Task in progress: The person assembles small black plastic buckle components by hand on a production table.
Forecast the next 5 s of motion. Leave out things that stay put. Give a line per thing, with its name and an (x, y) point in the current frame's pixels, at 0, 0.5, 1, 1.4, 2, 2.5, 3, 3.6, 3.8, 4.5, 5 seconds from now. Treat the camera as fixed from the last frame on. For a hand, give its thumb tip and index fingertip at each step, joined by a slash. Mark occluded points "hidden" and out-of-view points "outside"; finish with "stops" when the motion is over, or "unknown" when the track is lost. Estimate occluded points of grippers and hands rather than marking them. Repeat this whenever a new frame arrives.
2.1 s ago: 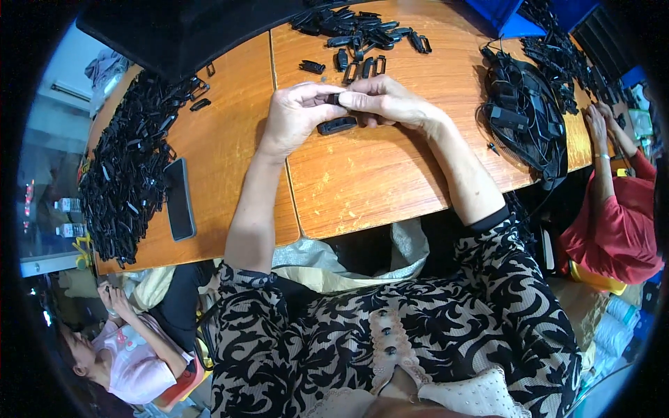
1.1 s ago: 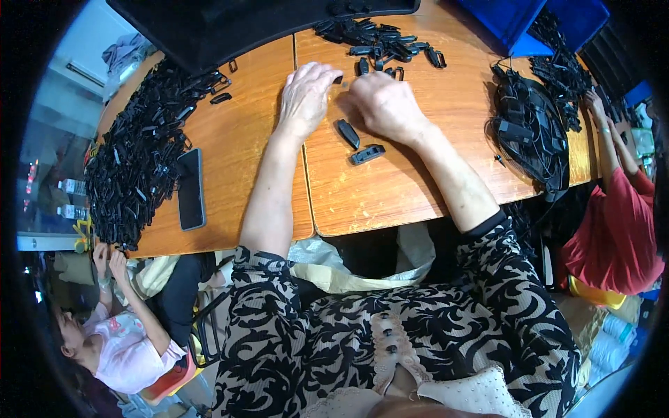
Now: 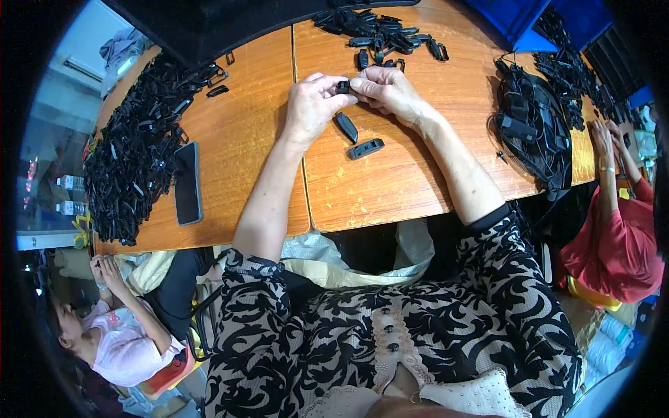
black plastic buckle: (344, 87) (348, 95) (343, 102) (355, 127) stops
black plastic buckle: (363, 59) (363, 59) (363, 59) (363, 59) (344, 79) (346, 92) (346, 90) (349, 118) stops
black plastic buckle frame: (400, 68) (400, 68) (400, 68) (402, 67) (364, 73) hidden hidden hidden hidden hidden hidden
left hand: (353, 101)/(348, 84) (354, 106)/(357, 89) (344, 115)/(350, 97) (353, 91)/(349, 81) (347, 88)/(342, 76) (350, 102)/(351, 84) (348, 98)/(349, 81) (330, 115)/(336, 91) (346, 68)/(344, 52) (338, 85)/(336, 76) (347, 94)/(338, 84)
right hand: (350, 78)/(354, 91) (349, 94)/(364, 103) (342, 105)/(358, 115) (388, 77)/(409, 66) (372, 69)/(370, 71) (350, 83)/(364, 94) (350, 84)/(362, 97) (346, 83)/(361, 75) (360, 80)/(375, 76) (353, 81)/(357, 82) (349, 79)/(348, 88)

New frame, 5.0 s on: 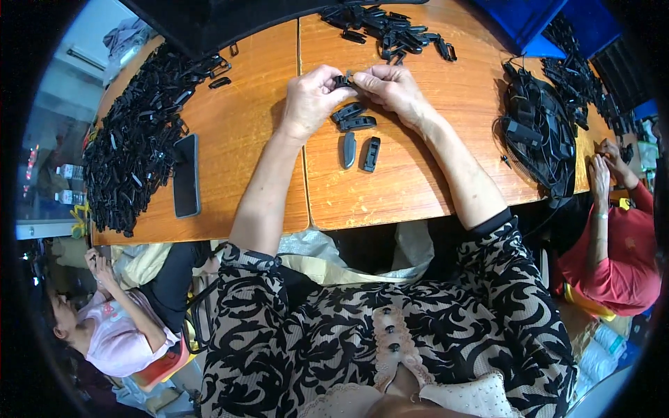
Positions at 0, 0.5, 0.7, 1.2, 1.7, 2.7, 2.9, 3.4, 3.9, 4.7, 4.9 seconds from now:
black plastic buckle: (343, 82) (347, 86) (350, 87) (352, 84) (361, 97) stops
black plastic buckle: (353, 37) (353, 37) (353, 37) (353, 37) (353, 37) (342, 65) (354, 75) (357, 82) (355, 94) (352, 111) (352, 111)
black plastic buckle frame: hidden hidden hidden hidden (401, 60) (377, 68) (363, 73) hidden hidden hidden hidden
left hand: (355, 89)/(345, 79) (355, 95)/(354, 81) (358, 95)/(356, 82) (358, 100)/(362, 79) (352, 99)/(358, 75) (344, 75)/(347, 63) (346, 80)/(354, 68) (350, 82)/(362, 73) (348, 79)/(358, 62) (382, 0)/outside (367, 12)/(367, 8)
right hand: (358, 75)/(356, 84) (357, 78)/(360, 90) (356, 82)/(364, 93) (355, 82)/(361, 94) (389, 63)/(404, 60) (378, 74)/(385, 62) (366, 71)/(366, 78) (360, 78)/(377, 94) (361, 83)/(379, 88) (386, 69)/(393, 58) (393, 79)/(397, 63)

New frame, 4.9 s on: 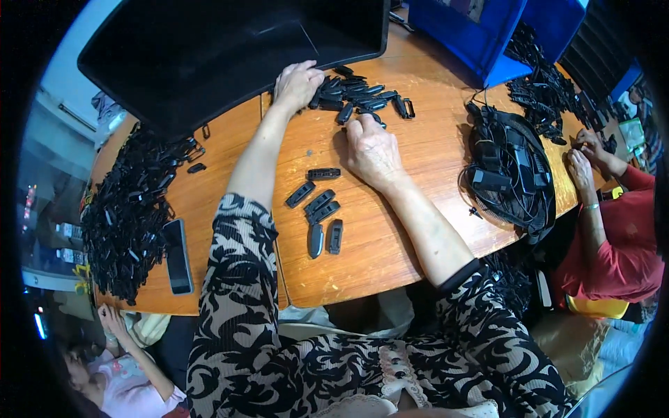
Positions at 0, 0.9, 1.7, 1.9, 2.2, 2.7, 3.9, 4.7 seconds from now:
black plastic buckle: hidden hidden (243, 187) (244, 186) (253, 191) (277, 201) (302, 237) (302, 237)
black plastic buckle: hidden hidden hidden hidden hidden hidden (267, 155) (313, 172)
black plastic buckle frame: hidden hidden (304, 178) (310, 164) (297, 184) (303, 174) hidden hidden
left hand: (321, 76)/(322, 70) (315, 92)/(310, 80) (259, 175)/(259, 153) (265, 172)/(262, 153) (282, 169)/(273, 156) (308, 189)/(301, 171) (266, 164)/(265, 148) (315, 188)/(316, 166)
right hand: (350, 148)/(351, 131) (341, 147)/(348, 139) (307, 181)/(304, 173) (309, 171)/(309, 162) (299, 187)/(300, 175) (305, 168)/(307, 179) (323, 161)/(339, 158) (359, 131)/(359, 115)

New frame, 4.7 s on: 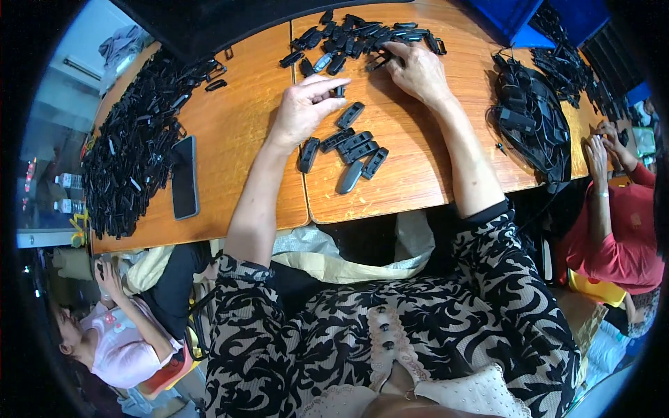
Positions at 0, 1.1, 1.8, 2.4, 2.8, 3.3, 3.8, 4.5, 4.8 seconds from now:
black plastic buckle: (339, 92) (327, 99) (317, 123) (337, 118) stops
black plastic buckle: (306, 67) (306, 67) (298, 80) (334, 90) (334, 89) (333, 89) (332, 89) (333, 95) (338, 89)
black plastic buckle frame: hidden hidden (346, 75) (375, 69) (345, 91) hidden hidden hidden hidden
left hand: (341, 105)/(344, 85) (335, 109)/(339, 89) (297, 83)/(302, 67) (341, 104)/(339, 88) (339, 103)/(340, 86) (336, 102)/(339, 83) (337, 102)/(339, 85) (337, 107)/(338, 89) (336, 97)/(337, 72)
right hand: (387, 59)/(388, 47) (331, 94)/(348, 94) (324, 107)/(343, 108) (362, 75)/(371, 65) (339, 82)/(343, 84) (341, 83)/(353, 95) (341, 84)/(349, 95) (333, 91)/(350, 102) (338, 91)/(349, 101)

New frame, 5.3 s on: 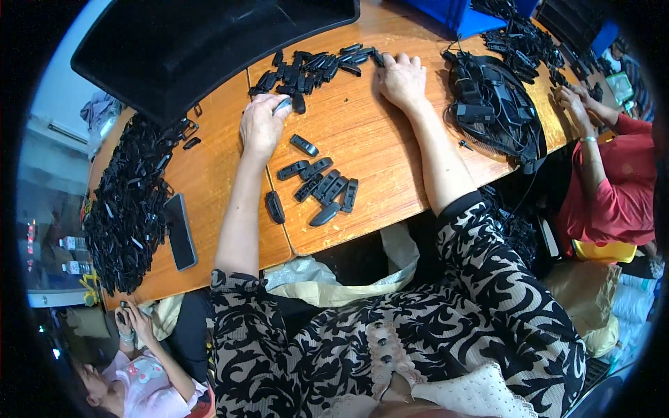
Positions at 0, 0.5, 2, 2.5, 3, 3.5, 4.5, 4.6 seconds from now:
black plastic buckle: (282, 104) (286, 124) (298, 127) (306, 148) stops
black plastic buckle: (299, 103) (299, 103) (299, 103) (301, 110) (283, 122) (291, 121) stops
black plastic buckle frame: (378, 59) (317, 104) hidden hidden hidden hidden hidden hidden
left hand: (285, 107)/(281, 98) (298, 130)/(295, 113) (306, 134)/(308, 113) (289, 119)/(305, 100) (296, 126)/(286, 110) (306, 128)/(297, 112) (301, 127)/(297, 109) (303, 128)/(299, 107)
right hand: (372, 67)/(379, 60) (320, 87)/(315, 95) (303, 124)/(313, 129) (362, 72)/(360, 56) (323, 96)/(327, 95) (300, 110)/(305, 122) (296, 118)/(304, 125) (299, 118)/(307, 127)

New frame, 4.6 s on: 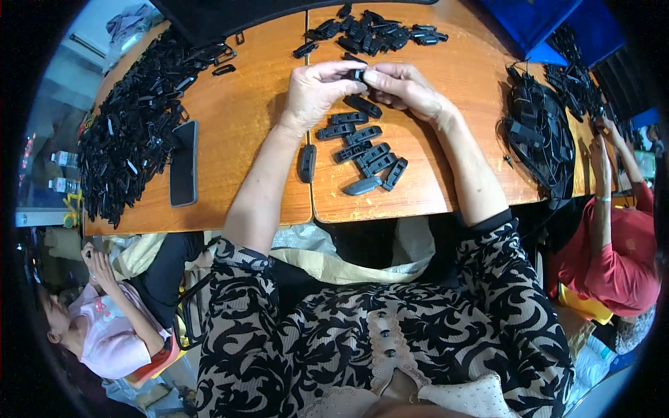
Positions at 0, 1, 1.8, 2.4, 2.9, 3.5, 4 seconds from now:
black plastic buckle: (358, 75) (340, 104) stops
black plastic buckle: (305, 49) (340, 72) (363, 79) (353, 80) (363, 78) (366, 104) (366, 104)
black plastic buckle: hidden hidden (350, 45) (350, 45) (350, 45) (325, 47) (320, 69)
black plastic buckle frame: hidden (389, 76) (373, 80) hidden hidden hidden hidden
left hand: (362, 87)/(364, 64) (333, 76)/(354, 53) (351, 81)/(360, 71) (347, 81)/(358, 71) (336, 68)/(343, 49) (320, 54)/(323, 39) (306, 65)/(321, 53)
right hand: (366, 75)/(367, 88) (383, 81)/(390, 74) (372, 74)/(370, 81) (363, 79)/(378, 91) (357, 75)/(364, 91) (423, 51)/(425, 41) (390, 58)/(396, 50)

